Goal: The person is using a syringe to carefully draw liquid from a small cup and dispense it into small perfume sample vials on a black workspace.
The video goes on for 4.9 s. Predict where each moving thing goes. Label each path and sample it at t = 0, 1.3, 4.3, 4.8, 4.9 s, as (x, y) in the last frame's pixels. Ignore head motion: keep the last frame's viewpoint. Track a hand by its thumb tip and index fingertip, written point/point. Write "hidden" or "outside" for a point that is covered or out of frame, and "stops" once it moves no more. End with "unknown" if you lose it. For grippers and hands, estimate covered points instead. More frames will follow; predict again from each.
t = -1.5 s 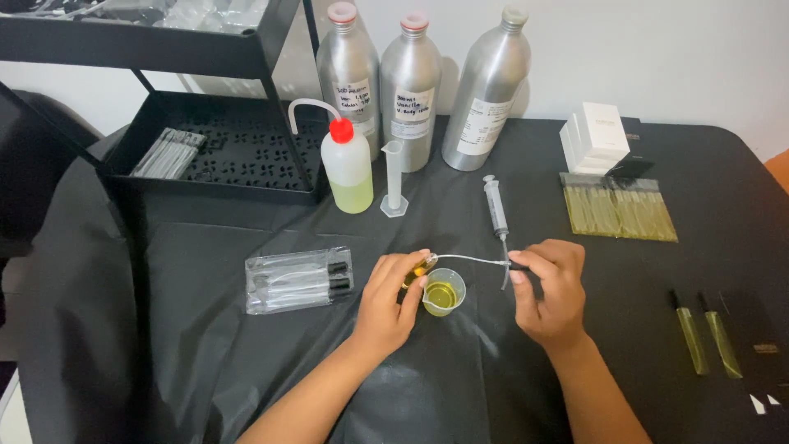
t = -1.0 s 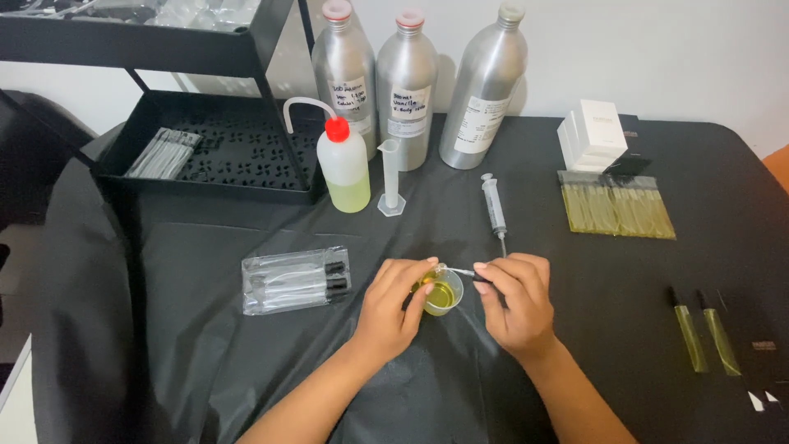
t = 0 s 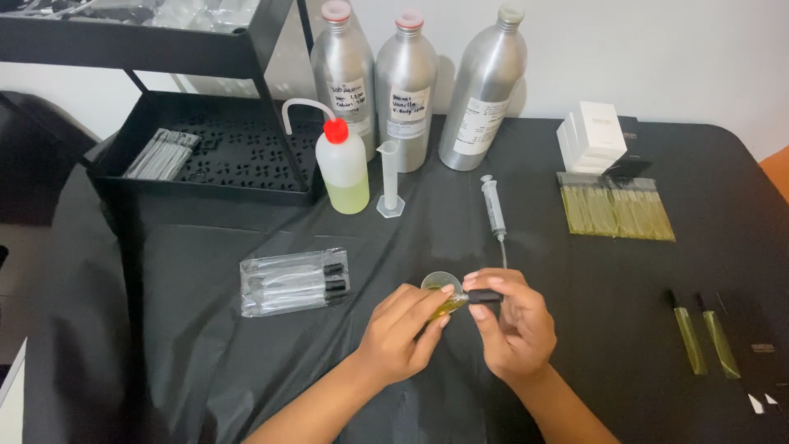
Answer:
glass sample vial of yellow perfume: (446, 306) (445, 310) (488, 294) (477, 304) (472, 308)
black spray cap with dip tube: (483, 296) (468, 295) (537, 271) (519, 271) (513, 277)
right hand: (478, 306)/(490, 286) (472, 306)/(483, 299) (525, 275)/(563, 272) (511, 281)/(543, 270) (505, 288)/(536, 272)

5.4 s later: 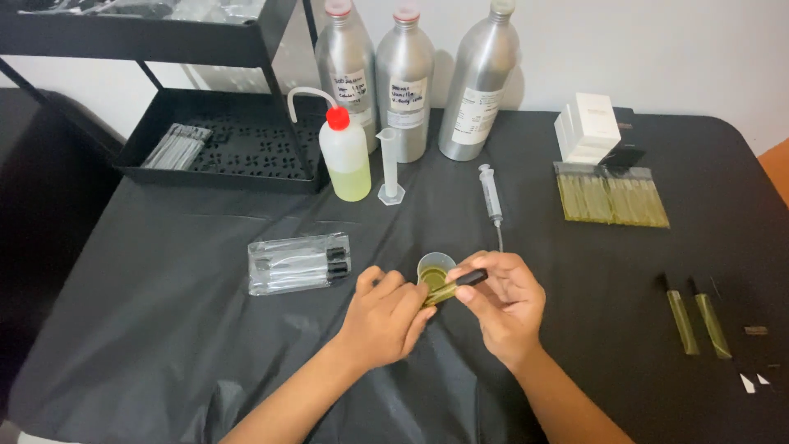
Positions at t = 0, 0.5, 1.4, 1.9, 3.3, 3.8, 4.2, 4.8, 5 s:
black spray cap with dip tube: (471, 277) (470, 279) (477, 284) (478, 294) (464, 285) stops
left hand: (429, 308)/(423, 297) (425, 311)/(423, 296) (424, 307)/(429, 283) (418, 312)/(436, 317) (428, 318)/(408, 338) (435, 315)/(421, 331) stops
right hand: (461, 290)/(473, 268) (460, 289)/(467, 260) (475, 282)/(469, 271) (481, 297)/(481, 281) (468, 277)/(471, 258) (462, 270)/(458, 253) (469, 278)/(466, 259) (466, 283)/(463, 263) (467, 282)/(460, 262)

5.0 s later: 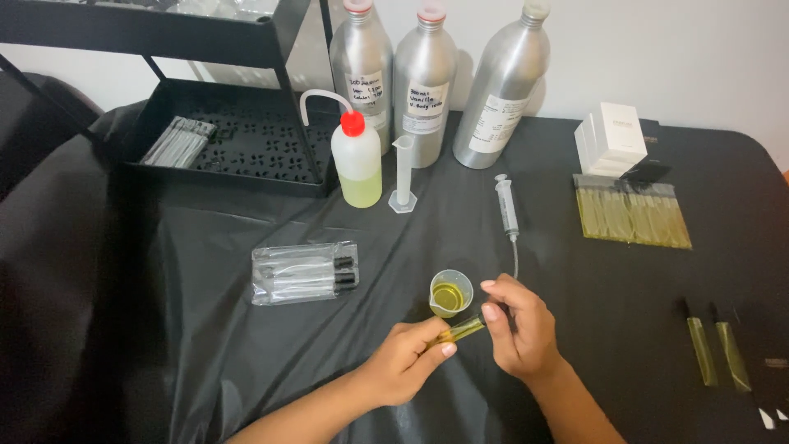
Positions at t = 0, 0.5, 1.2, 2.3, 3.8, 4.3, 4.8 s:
glass sample vial of yellow perfume: (461, 331) (460, 331) (456, 334) (458, 330) (460, 320) (478, 316) (470, 308)
black spray cap with dip tube: (488, 317) (490, 318) (489, 322) (507, 322) (507, 313) (526, 308) (513, 298)
left hand: (451, 344)/(436, 355) (450, 347)/(434, 356) (448, 347)/(434, 350) (281, 349)/(277, 318) (15, 358)/(8, 356) (462, 335)/(460, 303) (441, 311)/(441, 305)
right hand: (491, 307)/(484, 286) (493, 312)/(488, 289) (490, 312)/(494, 291) (504, 318)/(512, 302) (509, 308)/(514, 290) (539, 303)/(549, 286) (513, 298)/(513, 279)

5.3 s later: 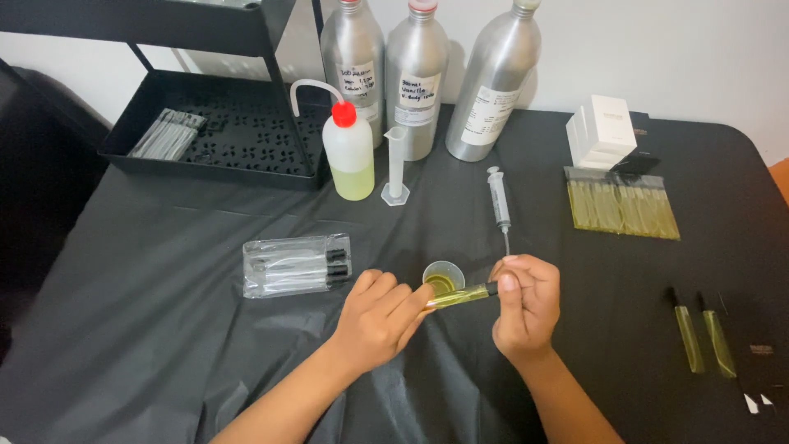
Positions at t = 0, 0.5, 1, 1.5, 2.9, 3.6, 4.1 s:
glass sample vial of yellow perfume: (456, 297) (452, 306) (448, 299) (439, 291) (437, 276) (429, 286) (434, 291)
black spray cap with dip tube: (496, 287) (493, 289) (492, 278) (511, 265) (482, 259) (466, 264) (468, 267)
left hand: (432, 298)/(427, 291) (428, 321)/(405, 331) (431, 319)/(411, 326) (421, 308)/(407, 318) (420, 292)/(417, 298) (430, 298)/(428, 291) (434, 305)/(432, 291)
right hand: (507, 278)/(509, 264) (503, 285)/(504, 266) (498, 282)/(494, 256) (517, 270)/(509, 255) (490, 265)/(491, 253) (474, 268)/(469, 250) (469, 275)/(466, 250)

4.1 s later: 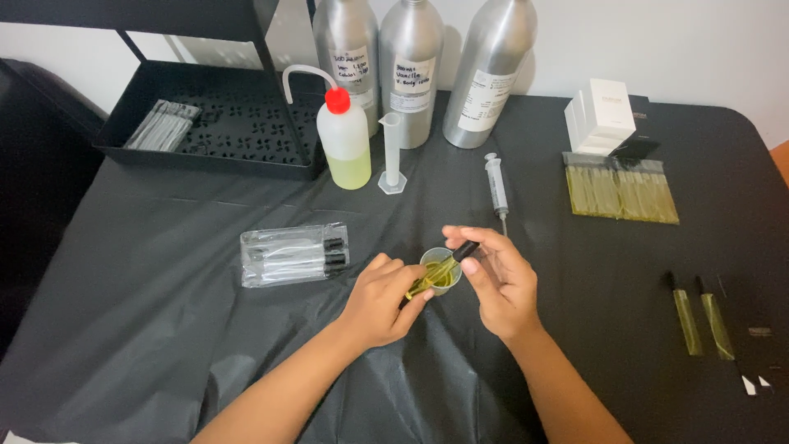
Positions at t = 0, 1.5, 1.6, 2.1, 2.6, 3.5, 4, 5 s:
black spray cap with dip tube: (465, 250) (472, 253) (473, 252) (470, 256) (478, 250) stops
right hand: (465, 259)/(462, 234) (461, 263)/(475, 235) (463, 262)/(478, 233) (476, 260)/(455, 242) (482, 251)/(468, 243) (478, 262)/(461, 245) (479, 257)/(464, 248) (481, 247)/(471, 250)

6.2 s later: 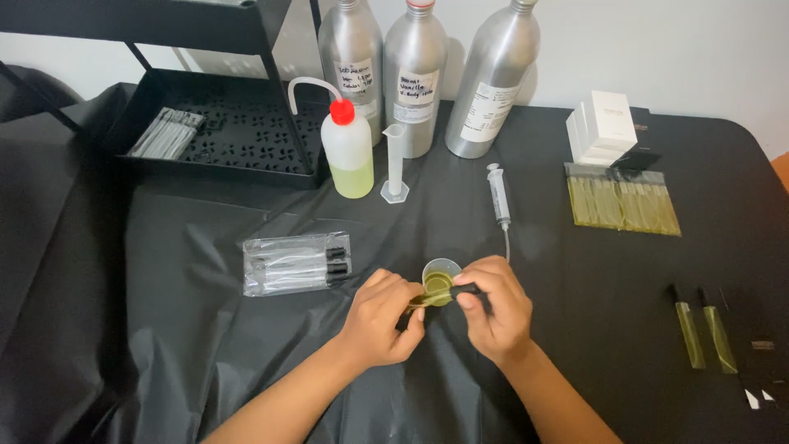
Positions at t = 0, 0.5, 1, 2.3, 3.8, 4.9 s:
black spray cap with dip tube: (465, 290) (447, 299) (448, 301) (447, 302) (449, 295) (450, 294)
left hand: (420, 306)/(423, 300) (436, 309)/(436, 288) (439, 313)/(431, 299) (437, 310)/(437, 290) (440, 305)/(432, 297) (437, 302)/(430, 293)
right hand: (466, 297)/(458, 282) (442, 297)/(451, 301) (448, 299)/(456, 311) (452, 300)/(453, 304) (447, 297)/(453, 302) (442, 307)/(452, 297)

